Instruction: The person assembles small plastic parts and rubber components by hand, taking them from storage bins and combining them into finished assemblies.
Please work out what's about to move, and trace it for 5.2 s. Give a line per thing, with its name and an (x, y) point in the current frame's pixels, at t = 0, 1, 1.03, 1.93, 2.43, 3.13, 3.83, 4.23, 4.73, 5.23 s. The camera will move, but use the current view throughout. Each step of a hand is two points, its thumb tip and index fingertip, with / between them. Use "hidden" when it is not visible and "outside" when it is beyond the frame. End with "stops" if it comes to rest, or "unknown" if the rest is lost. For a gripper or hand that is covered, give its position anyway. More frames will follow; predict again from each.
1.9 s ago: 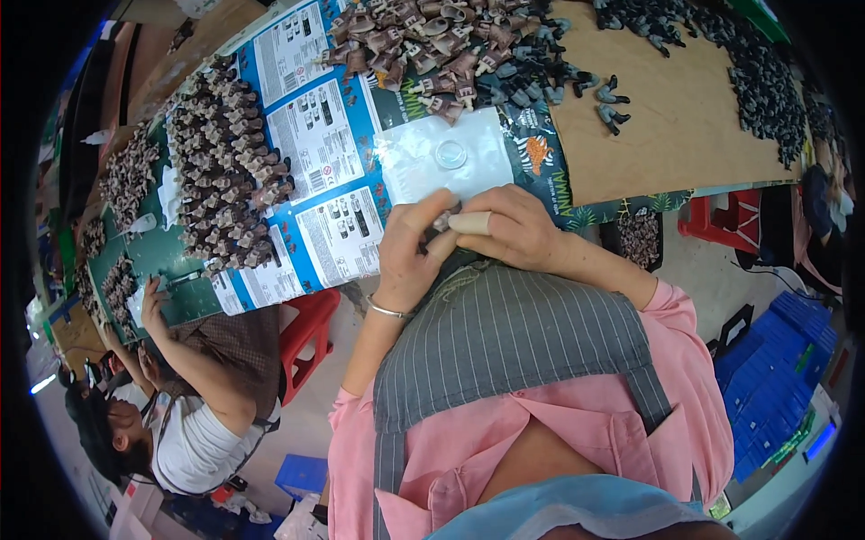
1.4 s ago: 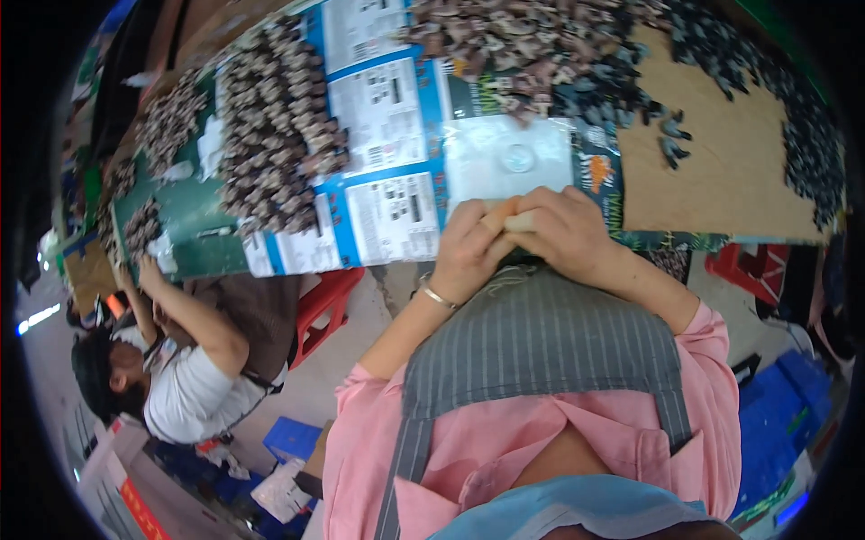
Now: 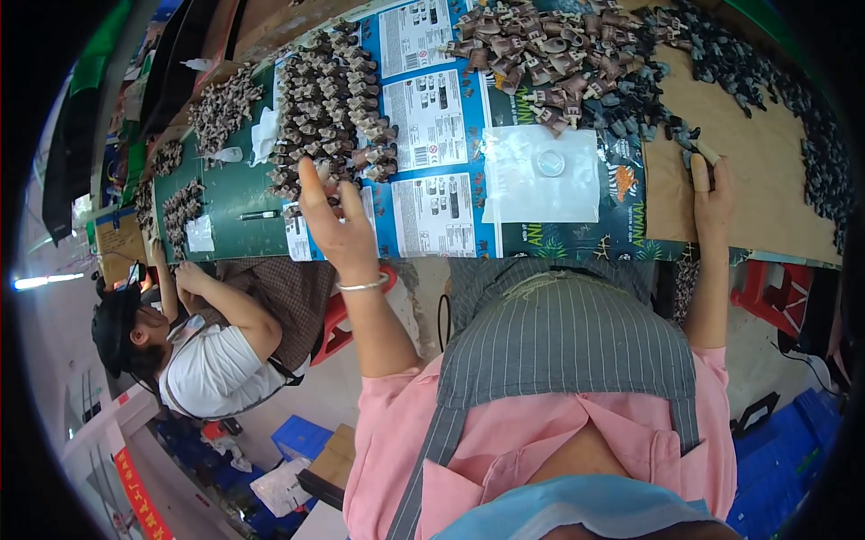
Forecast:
brown toy torso: hidden (557, 130) (559, 127) (477, 158) (495, 177) (508, 177) (523, 178) (513, 209) (442, 199) (382, 194)
blue-grey toy legs: hidden (672, 189) (671, 190) (634, 162) (608, 166) (551, 156) (540, 178) hidden hidden hidden
left hand: (345, 185)/(307, 158) (530, 131)/(543, 114) (532, 134)/(546, 118) (461, 166)/(456, 132) (477, 190)/(473, 156) (512, 194)/(505, 159) (514, 190)/(515, 154) (517, 220)/(521, 183) (516, 216)/(514, 183) (402, 200)/(364, 182)
right hand: (695, 156)/(700, 147) (669, 172)/(674, 170) (664, 174)/(669, 172) (641, 163)/(646, 150) (612, 184)/(627, 170) (564, 181)/(573, 171) (547, 211)/(552, 191) (531, 222)/(537, 206) (514, 228)/(511, 206) (672, 153)/(679, 133)

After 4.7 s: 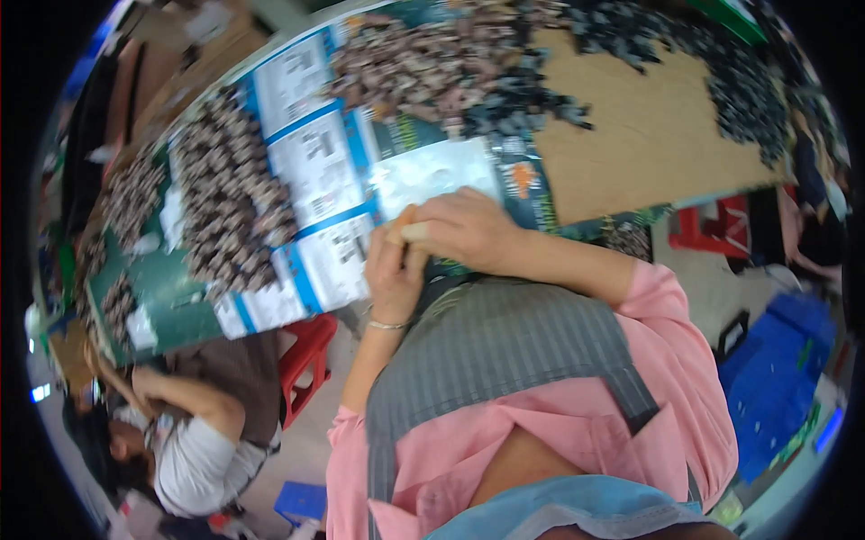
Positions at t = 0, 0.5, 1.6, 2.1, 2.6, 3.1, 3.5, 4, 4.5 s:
brown toy torso: (351, 242) (296, 249) stops
brown toy torso: hidden hidden hidden hidden hidden (377, 119) (368, 145) (375, 171) hidden
blue-grey toy legs: hidden hidden (575, 125) (575, 125) (575, 125) (568, 138) (563, 150) (560, 142) (457, 176)
left hand: (426, 238)/(415, 208) (315, 250)/(275, 241) (406, 263)/(408, 236) (473, 276)/(478, 222) (400, 203)/(393, 169) (385, 126)/(375, 107) (376, 156)/(363, 139) (383, 187)/(363, 156) (376, 173)/(372, 146)
right hand: (425, 253)/(416, 233) (572, 134)/(576, 112) (542, 174)/(540, 155) (477, 234)/(462, 211) (535, 178)/(533, 156) (566, 141)/(566, 122) (562, 137)/(566, 130) (560, 155)/(567, 151) (474, 189)/(482, 173)

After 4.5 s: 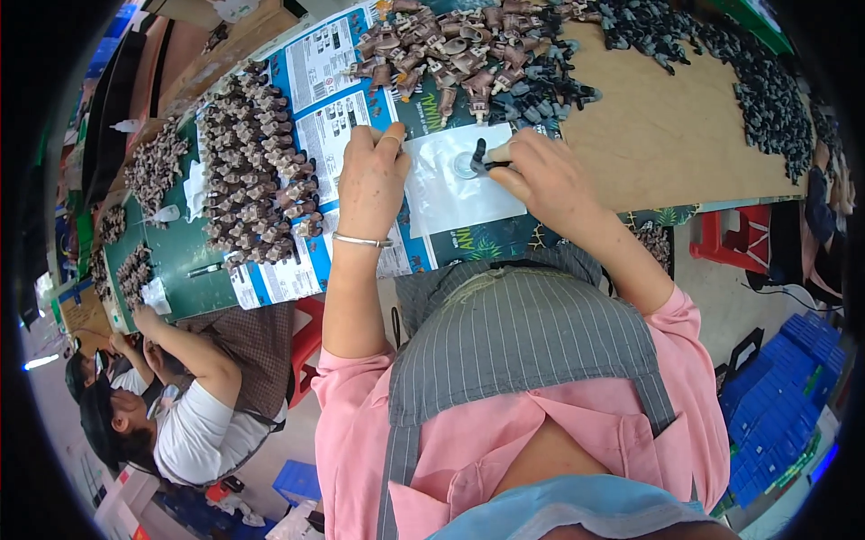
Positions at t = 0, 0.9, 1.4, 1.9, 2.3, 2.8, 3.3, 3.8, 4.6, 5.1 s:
brown toy torso: hidden hidden hidden (389, 200) (435, 173) (434, 200) (408, 218) (409, 225) stops
blue-grey toy legs: (480, 161) (472, 160) (471, 157) (472, 159) (468, 164) (454, 188) (420, 214) (421, 212) hidden hidden
left hand: (400, 155)/(397, 129) (405, 183)/(403, 162) (410, 202)/(400, 180) (375, 187)/(367, 170) (414, 174)/(413, 153) (421, 197)/(417, 156) (390, 215)/(377, 170) (426, 223)/(397, 180) (441, 234)/(430, 214) (437, 229)/(410, 185)
right hand: (497, 175)/(505, 160) (490, 174)/(500, 164) (486, 174)/(492, 164) (490, 176)/(497, 166) (489, 178)/(495, 162) (467, 211)/(469, 191) (440, 238)/(442, 216) (448, 252)/(459, 243) (429, 240)/(437, 225) (429, 227)/(422, 216)

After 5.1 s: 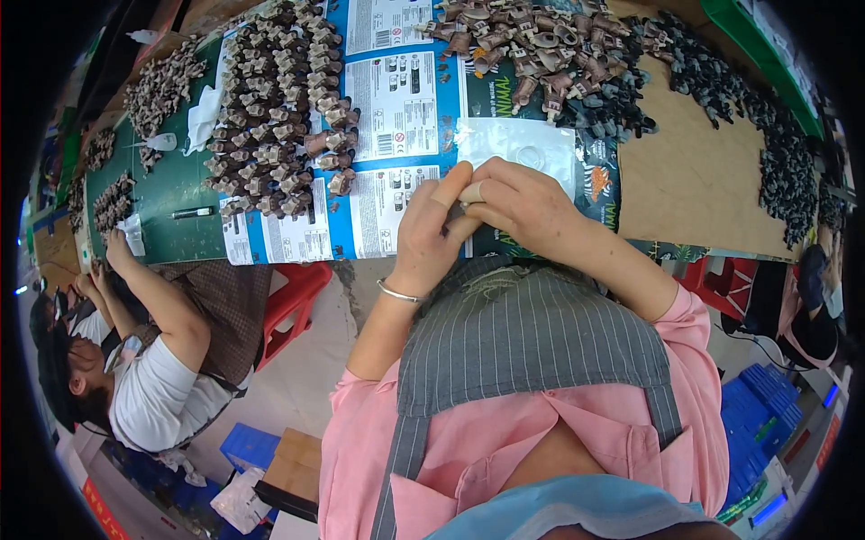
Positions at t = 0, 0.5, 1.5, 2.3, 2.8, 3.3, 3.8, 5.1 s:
brown toy torso: (456, 212) (458, 198) (464, 171) (381, 198) (337, 215) (324, 207) stops
blue-grey toy legs: hidden hidden (464, 187) (380, 214) (335, 231) hidden hidden hidden
brown toy torso: hidden hidden hidden hidden hidden hidden (505, 89) (457, 178)
blue-grey toy legs: hidden hidden hidden hidden hidden hidden (628, 140) (590, 160)
left hand: (474, 215)/(464, 163) (471, 207)/(467, 163) (454, 206)/(428, 151) (451, 212)/(436, 177) (346, 219)/(310, 200) (345, 230)/(309, 228) (509, 107)/(506, 61) (451, 192)/(443, 160)
right hand: (474, 213)/(471, 199) (475, 207)/(486, 195) (456, 152)/(466, 151) (453, 214)/(459, 204) (450, 229)/(434, 208) (610, 181)/(609, 164) (637, 153)/(640, 140) (596, 175)/(602, 170)

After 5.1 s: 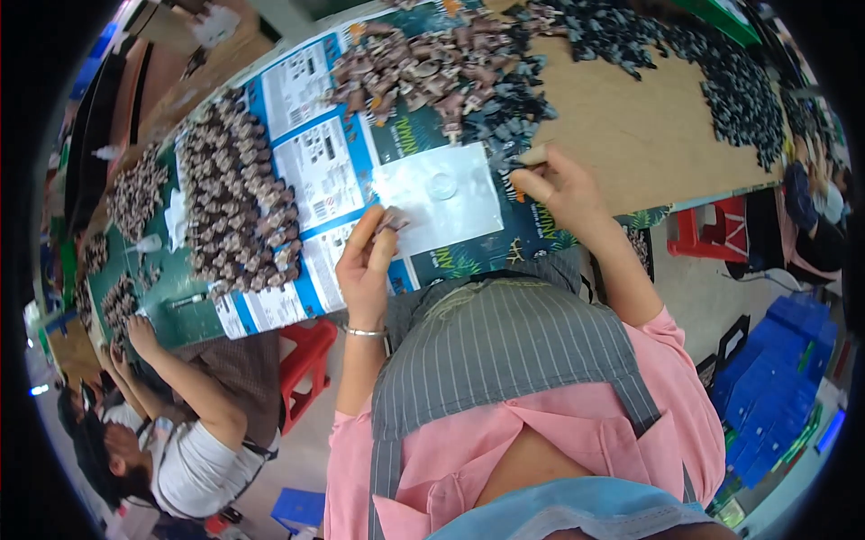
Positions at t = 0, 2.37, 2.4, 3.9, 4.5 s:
brown toy torso: (392, 221) hidden hidden (372, 221) (294, 95)
blue-grey toy legs: (506, 165) (426, 232) (425, 233) (367, 241) (289, 104)
left hand: (389, 236)/(376, 209) (440, 261)/(426, 227) (442, 262)/(429, 229) (381, 270)/(362, 257) (386, 246)/(375, 234)
right hand: (514, 177)/(522, 170) (437, 268)/(422, 258) (440, 270)/(426, 260) (363, 203)/(374, 195) (286, 88)/(294, 74)

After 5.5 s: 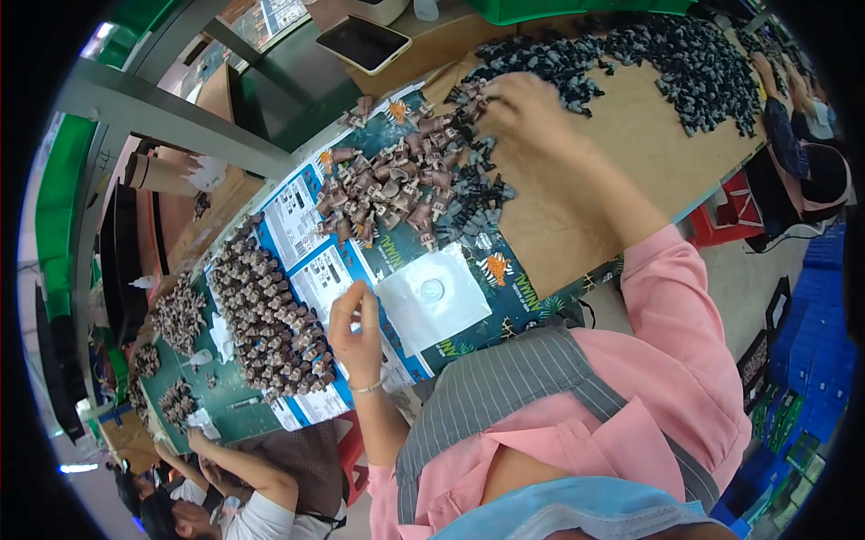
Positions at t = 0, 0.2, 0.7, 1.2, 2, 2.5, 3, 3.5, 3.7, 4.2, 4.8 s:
brown toy torso: hidden hidden hidden hidden (381, 315) (400, 315) (415, 313) (422, 306) (410, 320) (404, 329) (399, 338)
blue-grey toy legs: hidden hidden hidden (463, 226) (483, 240) (437, 279) (437, 280) (431, 301) (422, 314) hidden hidden
left hand: (370, 297)/(362, 283) (380, 272)/(376, 258) (420, 241)/(418, 207) (427, 238)/(398, 202) (376, 332)/(369, 304) (391, 329)/(381, 307) (411, 322)/(402, 303) (415, 317)/(410, 297) (402, 326)/(385, 304) (425, 333)/(401, 313) (423, 334)/(383, 312)
right hand: (493, 104)/(491, 91) (502, 115)/(502, 105) (494, 194)/(487, 182) (479, 229)/(477, 220) (489, 248)/(492, 230) (456, 285)/(456, 272) (455, 291)/(453, 284) (443, 318)/(440, 304) (433, 331)/(431, 317) (413, 340)/(404, 331) (402, 330)/(400, 322)

